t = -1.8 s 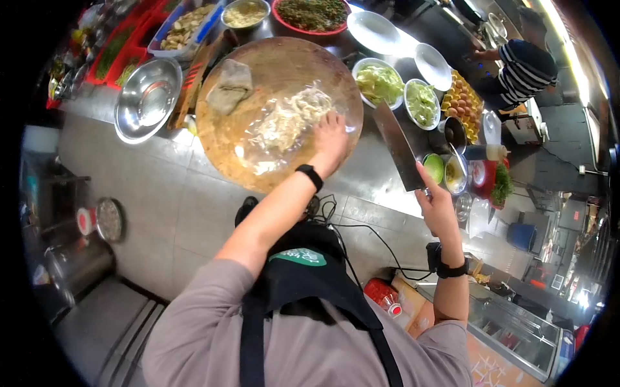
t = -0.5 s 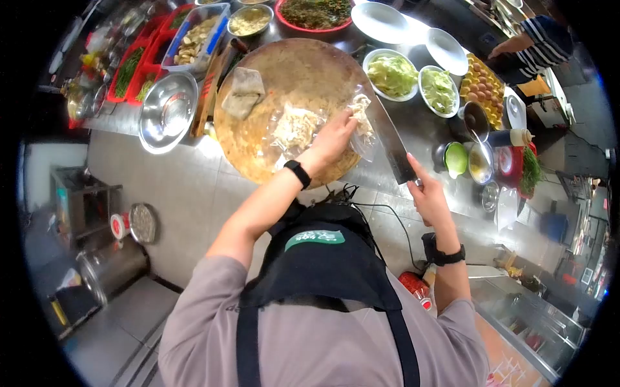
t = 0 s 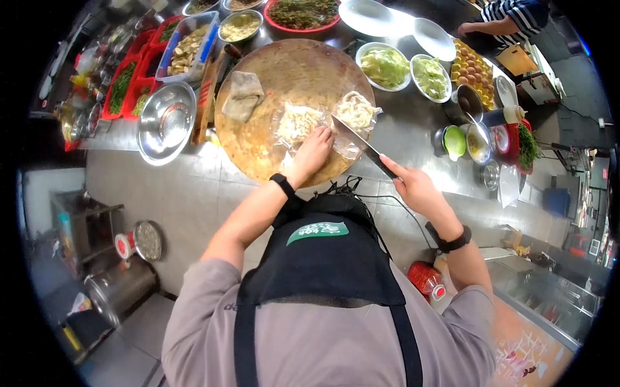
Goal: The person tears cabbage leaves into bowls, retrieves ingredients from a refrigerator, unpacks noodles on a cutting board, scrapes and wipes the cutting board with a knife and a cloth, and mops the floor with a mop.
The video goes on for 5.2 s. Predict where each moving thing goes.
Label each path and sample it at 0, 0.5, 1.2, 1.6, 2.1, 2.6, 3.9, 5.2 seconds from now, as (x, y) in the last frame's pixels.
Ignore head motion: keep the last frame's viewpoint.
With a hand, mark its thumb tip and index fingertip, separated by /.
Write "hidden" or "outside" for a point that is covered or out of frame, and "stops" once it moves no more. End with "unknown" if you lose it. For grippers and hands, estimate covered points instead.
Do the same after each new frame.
cleaver with wooden handle: (363, 145) (392, 172) (426, 157) (413, 151) (405, 138) (407, 133) (400, 128) (400, 128)
clear plastic noodle bag: (356, 115) (352, 119) (339, 68) (310, 54) stops
clear plastic noodle bag: (297, 126) (297, 126) (297, 126) (297, 126) (288, 98) (285, 106) (286, 104) (277, 100)
left hand: (328, 146)/(332, 138) (326, 146)/(328, 143) (339, 49)/(341, 48) (293, 154)/(275, 126) (269, 93)/(262, 76) (295, 160)/(297, 150) (274, 113)/(272, 116) (279, 99)/(278, 102)
right hand: (399, 182)/(384, 155) (435, 195)/(409, 172) (443, 194)/(441, 168) (430, 189)/(425, 170) (416, 169)/(411, 155) (414, 160)/(411, 146) (346, 116)/(342, 107) (284, 106)/(289, 106)

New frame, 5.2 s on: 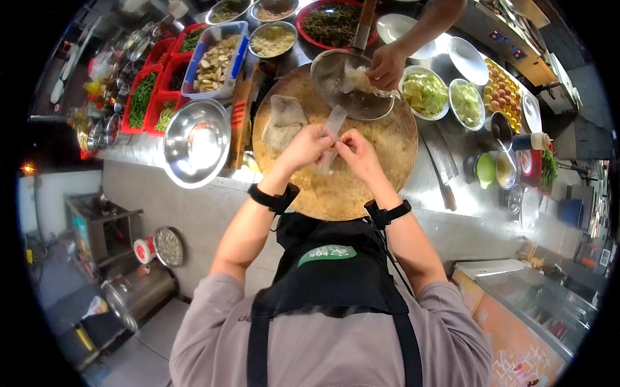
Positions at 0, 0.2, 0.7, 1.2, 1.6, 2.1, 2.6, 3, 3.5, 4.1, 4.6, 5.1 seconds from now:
clear plastic noodle bag: (358, 80) (358, 80) (358, 80) (358, 80) (358, 80) (358, 80) (358, 80) (358, 84) (348, 87) (358, 69) (358, 69) (369, 72)
clear plastic noodle bag: (331, 138) (331, 140) (323, 140) (369, 138) (406, 75) (357, 62) (397, 98) (350, 171) stops
left hand: (335, 140)/(332, 142) (332, 138)/(334, 141) (313, 142)/(310, 136) (357, 123)/(359, 117) (377, 66)/(374, 60) (333, 78)/(331, 70) (312, 78)/(303, 62) (331, 95)/(324, 82) (331, 110)/(326, 97) (306, 168)/(301, 156) (318, 169)/(308, 153) (345, 136)/(339, 126)
right hand: (338, 146)/(343, 145) (338, 144)/(343, 142) (339, 142)/(341, 143) (401, 141)/(377, 128) (433, 80)/(423, 73) (377, 48)/(389, 52) (426, 109)/(415, 105) (391, 133)/(396, 127) (395, 106)/(396, 98) (394, 143)/(403, 120) (396, 120)/(398, 106) (391, 87)/(393, 85)

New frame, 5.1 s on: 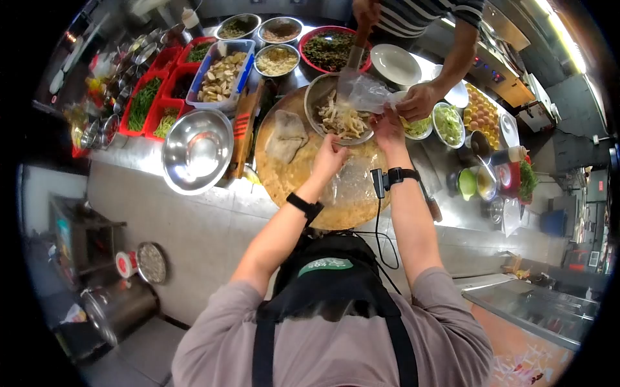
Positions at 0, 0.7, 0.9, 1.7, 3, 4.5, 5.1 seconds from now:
clear plastic noodle bag: (366, 94) (381, 86) (386, 101) (363, 190) (513, 270) hidden hidden
clear plastic noodle bag: (349, 181) (349, 181) (349, 181) (349, 181) (506, 269) hidden hidden
left hand: (344, 149)/(338, 141) (344, 98)/(345, 96) (337, 99)/(333, 94) (320, 179)/(315, 169) (514, 267)/(515, 260) (469, 299)/(461, 293) (409, 311)/(398, 303)
right hand: (386, 106)/(387, 105) (391, 99)/(398, 95) (398, 117)/(403, 110) (381, 188)/(383, 178) (519, 278)/(521, 272) (510, 246)/(508, 241) (435, 215)/(438, 198)

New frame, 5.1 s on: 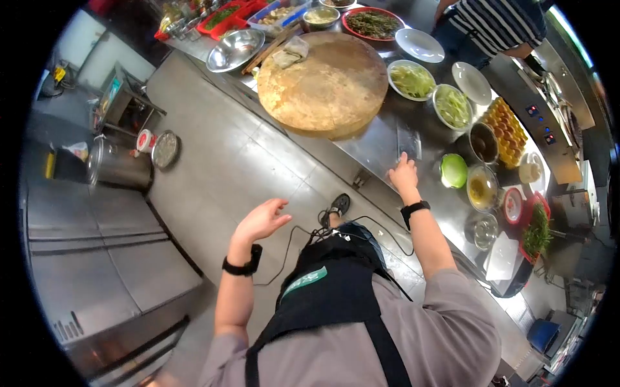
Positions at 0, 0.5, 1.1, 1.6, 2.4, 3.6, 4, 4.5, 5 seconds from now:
cleaver with wooden handle: (408, 143) (410, 127) (393, 70) (392, 70) (380, 66) (314, 68) (370, 62) (333, 82) (220, 115)
grey wiping cloth: (291, 52) (291, 52) (283, 43) (202, 95) (190, 171) (181, 192) (176, 189) (178, 206) (162, 230)
left hand: (288, 217)/(285, 203) (269, 93)/(266, 78) (274, 48)/(281, 38) (200, 91)/(200, 84) (190, 169)/(185, 159) (179, 191)/(173, 179) (174, 190)/(169, 177) (175, 210)/(170, 197) (159, 237)/(153, 223)
right hand: (395, 171)/(405, 155) (412, 152)/(417, 140) (389, 70)/(390, 74) (387, 70)/(391, 77) (376, 68)/(381, 75) (327, 62)/(333, 61) (369, 64)/(376, 66) (336, 86)/(345, 86) (230, 118)/(237, 118)

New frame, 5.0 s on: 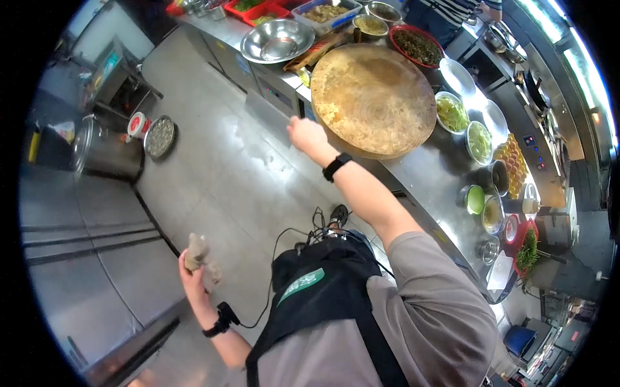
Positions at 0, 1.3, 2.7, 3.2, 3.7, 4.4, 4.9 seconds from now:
cleaver with wooden handle: (270, 117) (329, 97) (416, 84) (318, 93) (407, 79) (415, 84) (284, 144)
grey wiping cloth: (201, 257) (223, 242) (221, 283) (247, 193) (253, 201) (230, 235) (230, 214)
left hand: (203, 268)/(190, 249) (227, 248)/(213, 230) (223, 291)/(207, 274) (253, 201)/(240, 177) (260, 209)/(244, 185) (236, 246)/(221, 226) (234, 226)/(220, 204)
right hand: (295, 127)/(301, 128) (353, 103)/(359, 106) (416, 93)/(417, 99) (344, 102)/(347, 107) (408, 89)/(408, 95) (419, 95)/(420, 100) (314, 147)/(318, 147)

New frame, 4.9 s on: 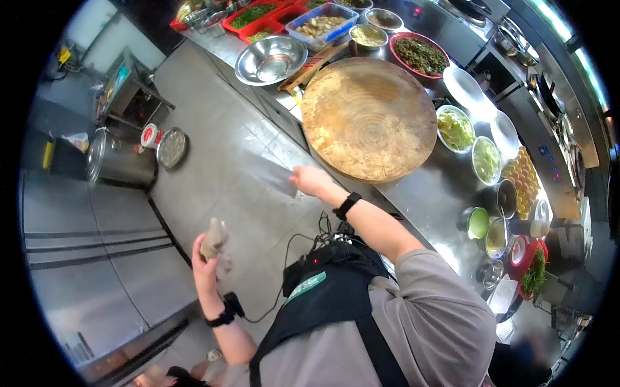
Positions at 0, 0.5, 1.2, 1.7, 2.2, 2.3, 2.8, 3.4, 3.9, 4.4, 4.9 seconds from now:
cleaver with wooden handle: (270, 174) (408, 108) (410, 122) stops
grey wiping cloth: (216, 243) (273, 136) (359, 79) (351, 82) (351, 82) (351, 82) (351, 82) (351, 82) hidden hidden hidden
left hand: (217, 256)/(206, 235) (280, 133)/(274, 116) (368, 105)/(364, 100) (389, 208)/(395, 196) (337, 240)/(341, 228) (328, 235)/(332, 225) (331, 247)/(338, 239) (425, 305)/(428, 298) (473, 325)/(474, 320) (499, 311)/(499, 307) (501, 306)/(494, 294)
right hand: (299, 176)/(305, 175) (404, 123)/(413, 125) (420, 345)/(427, 343) (399, 321)/(405, 316) (401, 299)/(408, 293) (400, 296)/(407, 290) (414, 313)/(421, 308) (477, 352)/(481, 348) (538, 336)/(540, 333) (530, 302)/(530, 300) (531, 295)/(532, 291)

